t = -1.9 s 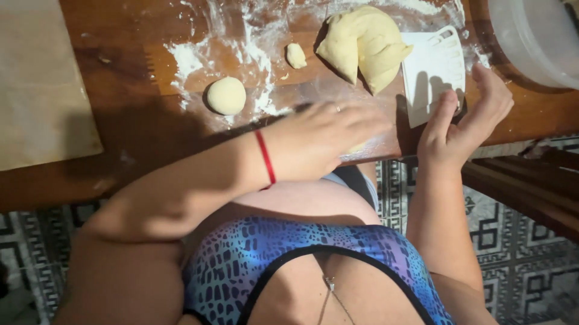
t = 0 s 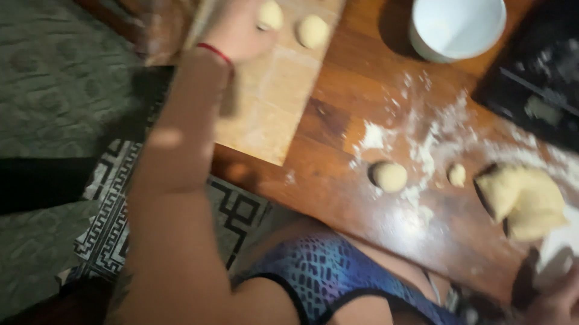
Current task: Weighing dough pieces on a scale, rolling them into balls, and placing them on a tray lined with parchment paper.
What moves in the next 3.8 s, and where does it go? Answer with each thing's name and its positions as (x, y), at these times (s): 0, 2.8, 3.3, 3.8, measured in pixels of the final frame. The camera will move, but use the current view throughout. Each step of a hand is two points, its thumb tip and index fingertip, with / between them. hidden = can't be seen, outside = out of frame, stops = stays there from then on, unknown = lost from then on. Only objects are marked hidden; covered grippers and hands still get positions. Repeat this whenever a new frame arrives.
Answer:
round dough ball: (389, 176) (533, 26) hidden hidden
left hand: (275, 28)/(268, 12) (542, 41)/(571, 20) unknown

